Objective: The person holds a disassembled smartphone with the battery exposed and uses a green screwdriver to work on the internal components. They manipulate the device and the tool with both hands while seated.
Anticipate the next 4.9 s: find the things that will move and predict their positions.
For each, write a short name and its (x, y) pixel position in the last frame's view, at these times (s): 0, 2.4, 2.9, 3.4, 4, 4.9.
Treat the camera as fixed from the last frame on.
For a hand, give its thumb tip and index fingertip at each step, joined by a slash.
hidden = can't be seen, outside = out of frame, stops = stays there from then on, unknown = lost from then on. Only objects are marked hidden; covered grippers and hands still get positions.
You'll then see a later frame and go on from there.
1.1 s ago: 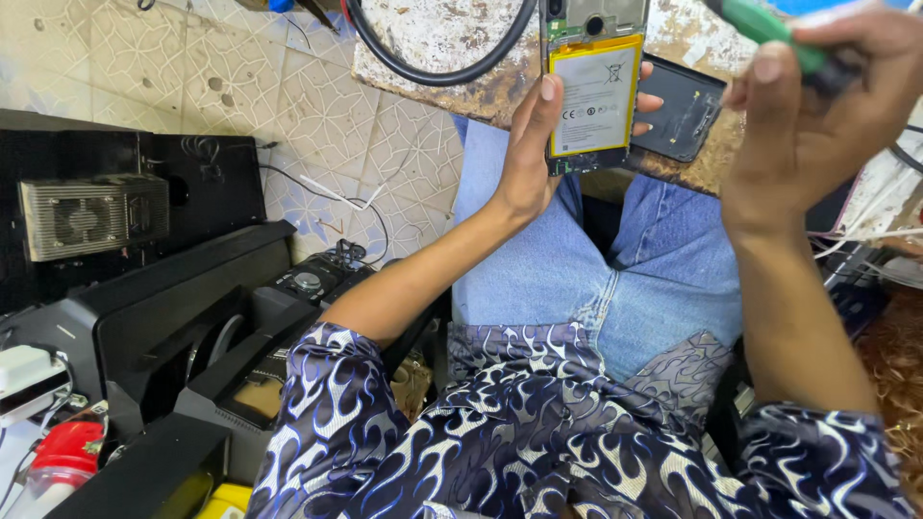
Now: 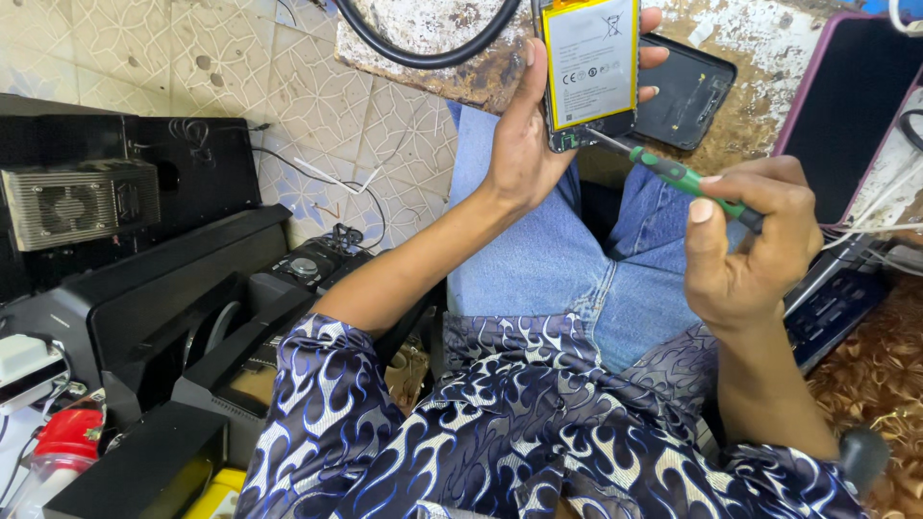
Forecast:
opened smartphone with yellow-edged battery: (590, 46) (614, 13) (615, 19) (618, 26) stops
green and black screwdriver: (678, 176) hidden hidden outside (698, 153) (679, 151)
left hand: (536, 43)/(628, 8) (562, 7)/outside (564, 12)/outside (561, 14)/outside (556, 22)/outside (569, 30)/(645, 2)

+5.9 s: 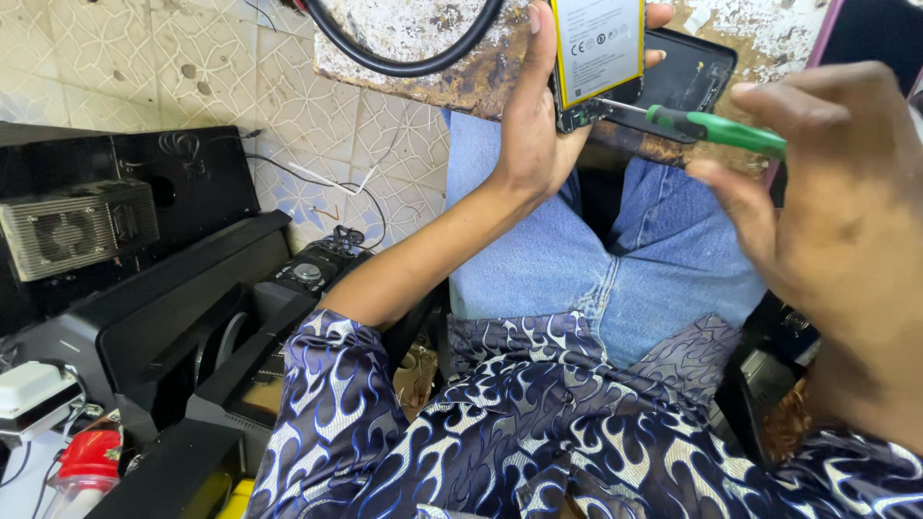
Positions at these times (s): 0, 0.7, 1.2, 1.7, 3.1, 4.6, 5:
opened smartphone with yellow-edged battery: (598, 26) (601, 26) (605, 27) (607, 27) (611, 11) (649, 90) (635, 78)
green and black screwdriver: (695, 127) (680, 131) (694, 135) (689, 138) (682, 162) (779, 129) (791, 154)
left hand: (535, 12)/outside (531, 11)/(647, 0) (541, 16)/outside (544, 20)/outside (557, 23)/outside (665, 90)/(699, 93) (644, 61)/(692, 58)
right hand: (687, 164)/(756, 92) (755, 146)/(736, 116) (762, 152)/(746, 124) (755, 155)/(743, 132) (710, 187)/(719, 163) (800, 153)/(807, 141) (837, 189)/(846, 178)

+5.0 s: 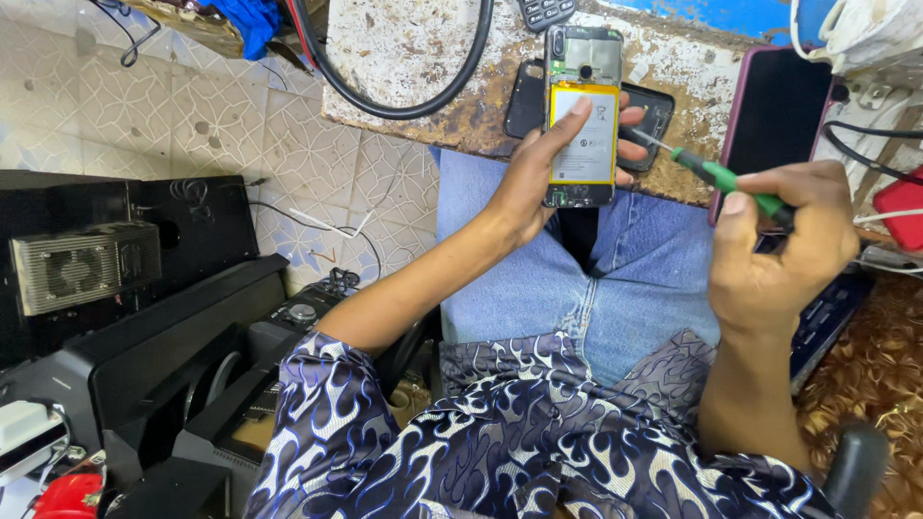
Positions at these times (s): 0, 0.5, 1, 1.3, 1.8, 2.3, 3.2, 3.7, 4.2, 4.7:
opened smartphone with yellow-edged battery: (583, 117) (572, 94) (560, 95) (551, 86) (541, 78) (540, 76) (543, 80) (546, 81) (565, 97) (599, 127)
green and black screwdriver: (707, 170) (612, 217) (613, 212) (590, 209) (599, 197) (601, 188) (615, 195) (615, 194) (718, 146) (694, 161)
left hand: (586, 103)/(628, 101) (518, 78)/(621, 54) (511, 86)/(602, 49) (503, 91)/(586, 45) (492, 78)/(577, 29) (488, 72)/(576, 26) (494, 72)/(578, 31) (496, 77)/(580, 35) (527, 78)/(611, 70) (586, 102)/(646, 133)
right hand: (743, 195)/(752, 187) (645, 243)/(641, 224) (651, 228)/(640, 212) (624, 225)/(600, 211) (643, 215)/(632, 191) (629, 210)/(637, 186) (642, 211)/(659, 206) (646, 207)/(661, 206) (748, 168)/(761, 163) (721, 178)/(722, 172)

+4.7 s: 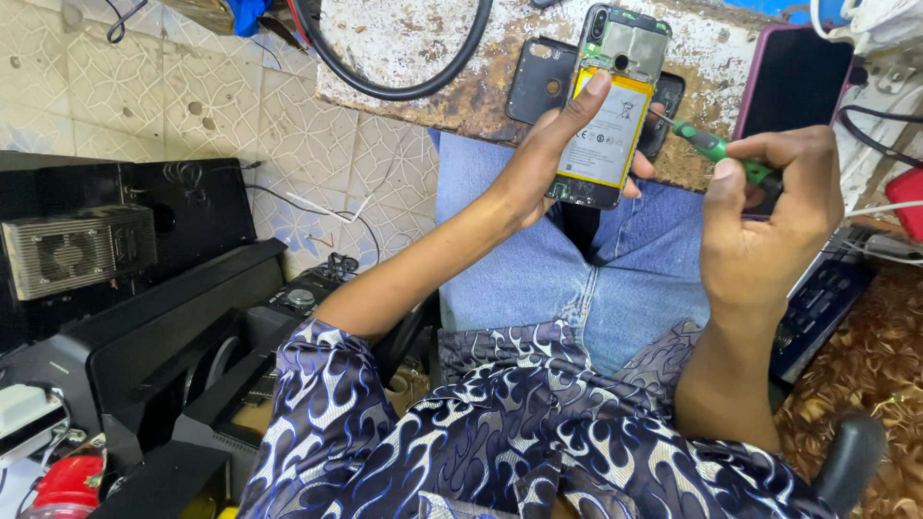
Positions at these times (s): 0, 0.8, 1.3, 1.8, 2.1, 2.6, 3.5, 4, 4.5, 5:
opened smartphone with yellow-edged battery: (609, 108) (570, 79) (565, 75) (550, 69) (543, 67) (541, 64) (543, 61) (542, 63) (544, 65) (548, 71)
green and black screwdriver: (708, 146) (649, 205) (647, 201) (627, 198) (624, 193) (617, 186) (630, 179) (644, 184) (685, 222) (602, 178)
left hand: (597, 81)/(658, 115) (537, 56)/(617, 31) (523, 57)/(608, 25) (510, 70)/(598, 39) (507, 67)/(590, 46) (501, 60)/(583, 34) (502, 56)/(573, 11) (500, 58)/(568, 12) (499, 62)/(566, 11) (510, 71)/(591, 55)
right hand: (736, 163)/(738, 157) (690, 219)/(694, 213) (684, 215)/(693, 209) (652, 206)/(653, 197) (640, 215)/(663, 187) (658, 207)/(653, 193) (659, 193)/(682, 171) (678, 198)/(687, 200) (712, 186)/(706, 199) (560, 168)/(569, 160)

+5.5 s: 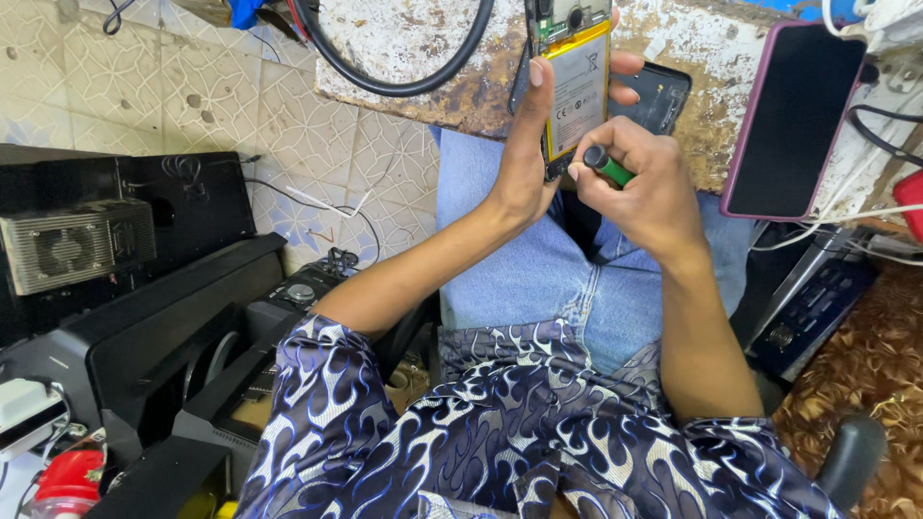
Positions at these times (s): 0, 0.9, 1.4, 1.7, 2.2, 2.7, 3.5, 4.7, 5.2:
opened smartphone with yellow-edged battery: (574, 75) (566, 73) (550, 66) (546, 64) (552, 70) (556, 79) (550, 71) (552, 61) (556, 61)
green and black screwdriver: (616, 173) (644, 159) (744, 132) (743, 201) (694, 176) (678, 168) (683, 161) (704, 153) (685, 153)
left hand: (533, 67)/(622, 63) (532, 66)/(604, 24) (494, 56)/(585, 13) (482, 58)/(593, 38) (490, 61)/(601, 55) (519, 112)/(618, 83) (507, 90)/(612, 69) (507, 70)/(608, 65) (514, 68)/(599, 55)
right hand: (577, 168)/(581, 164) (609, 144)/(618, 149) (716, 114)/(682, 118) (784, 223)/(807, 199) (729, 188)/(757, 192) (710, 173)/(705, 164) (732, 191)/(723, 164) (742, 174)/(753, 173) (720, 168)/(723, 167)

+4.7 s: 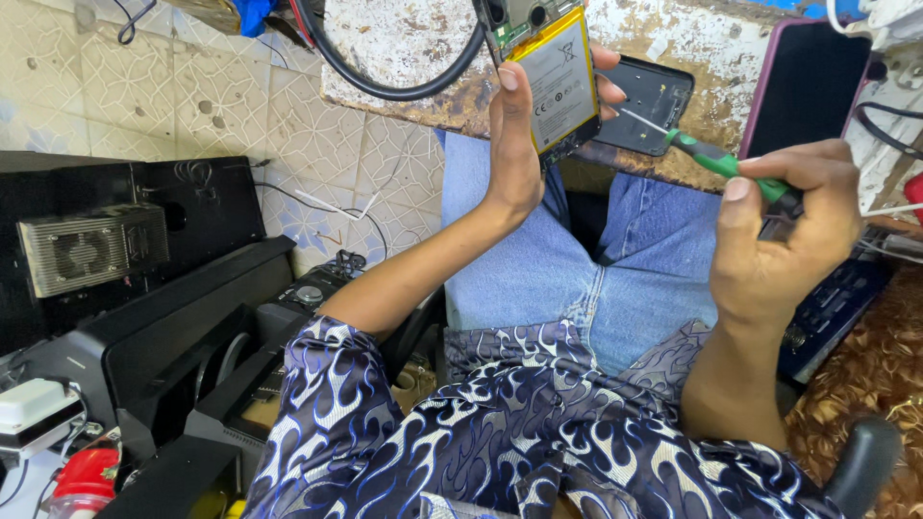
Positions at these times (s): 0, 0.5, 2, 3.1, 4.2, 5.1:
opened smartphone with yellow-edged battery: (551, 63) (556, 63) (571, 72) (570, 73) (564, 76) (552, 69)
green and black screwdriver: (705, 153) (686, 153) (696, 187) (690, 181) (673, 182) (669, 178)
left hand: (505, 73)/(608, 66) (513, 71)/(599, 56) (534, 52)/(614, 20) (533, 63)/(607, 18) (537, 75)/(610, 46) (519, 67)/(600, 39)
right hand: (743, 174)/(755, 172) (722, 168)/(725, 167) (742, 197)/(752, 193) (733, 192)/(736, 191) (712, 190)/(704, 185) (718, 181)/(709, 177)

